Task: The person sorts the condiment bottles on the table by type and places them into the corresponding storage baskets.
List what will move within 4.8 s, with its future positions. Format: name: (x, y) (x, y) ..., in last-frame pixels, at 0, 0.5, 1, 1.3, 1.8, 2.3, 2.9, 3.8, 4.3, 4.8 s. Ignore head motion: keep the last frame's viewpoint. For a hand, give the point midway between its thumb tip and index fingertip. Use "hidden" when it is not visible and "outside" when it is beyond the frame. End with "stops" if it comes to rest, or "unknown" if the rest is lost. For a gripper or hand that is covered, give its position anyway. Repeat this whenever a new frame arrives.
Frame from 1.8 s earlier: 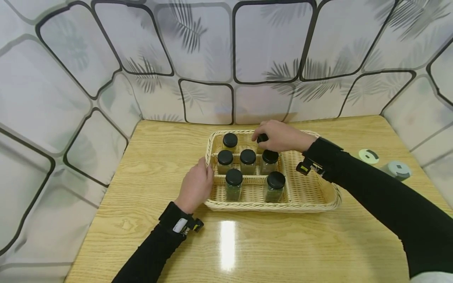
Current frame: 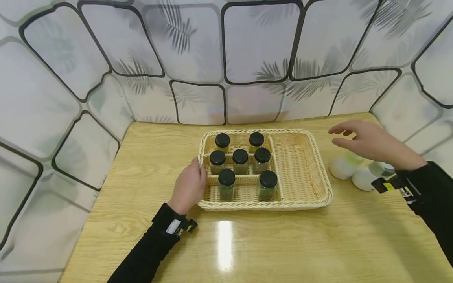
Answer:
white shaker bottle with light green lid: (346, 164) (346, 164) (346, 164) (346, 164) (347, 163) (347, 163) (348, 158) (346, 140) (335, 133) (322, 131)
right hand: (329, 136) (340, 144) (341, 150) (344, 154) (346, 155) (346, 155) (347, 149) (343, 130) (332, 122) (317, 123)

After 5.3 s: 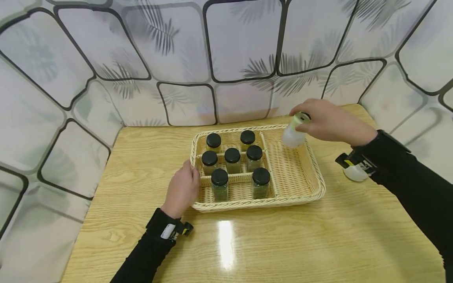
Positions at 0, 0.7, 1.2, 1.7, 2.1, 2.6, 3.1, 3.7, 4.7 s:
white shaker bottle with light green lid: (297, 130) (288, 140) stops
right hand: (292, 121) (284, 133) (283, 136) (282, 137) (281, 136) (283, 134) (296, 131) (315, 133) (344, 144)

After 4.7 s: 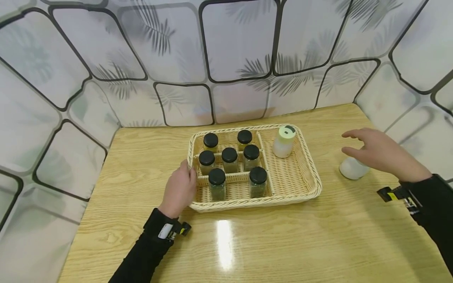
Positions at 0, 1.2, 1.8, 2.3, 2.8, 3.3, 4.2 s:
white shaker bottle with blue-gray lid: (355, 167) (355, 167) (355, 165) (355, 165) (352, 164) (348, 163) (343, 154)
right hand: (339, 142) (346, 152) (351, 156) (352, 157) (349, 157) (345, 155) (339, 146)

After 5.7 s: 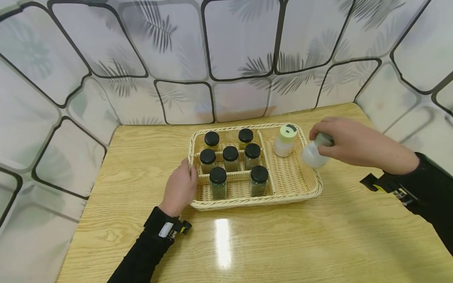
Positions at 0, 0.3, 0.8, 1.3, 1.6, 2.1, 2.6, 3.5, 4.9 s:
white shaker bottle with blue-gray lid: (318, 151) (307, 154) (297, 158) (292, 163) (290, 165) (290, 166) (288, 167) (294, 161) (294, 161)
right hand: (312, 146) (302, 148) (293, 153) (287, 159) (285, 162) (283, 162) (281, 161) (286, 156) (311, 143)

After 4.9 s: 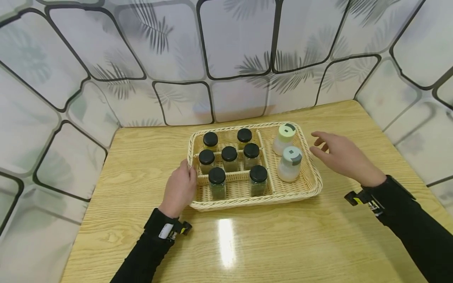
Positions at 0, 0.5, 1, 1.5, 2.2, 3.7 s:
divided wicker basket: (254, 167) (254, 167) (254, 167) (254, 166) (254, 163) (252, 153)
left hand: (194, 166) (194, 166) (194, 166) (194, 165) (194, 163) (194, 152)
right hand: (310, 142) (303, 147) (303, 146) (303, 145) (302, 141) (300, 133)

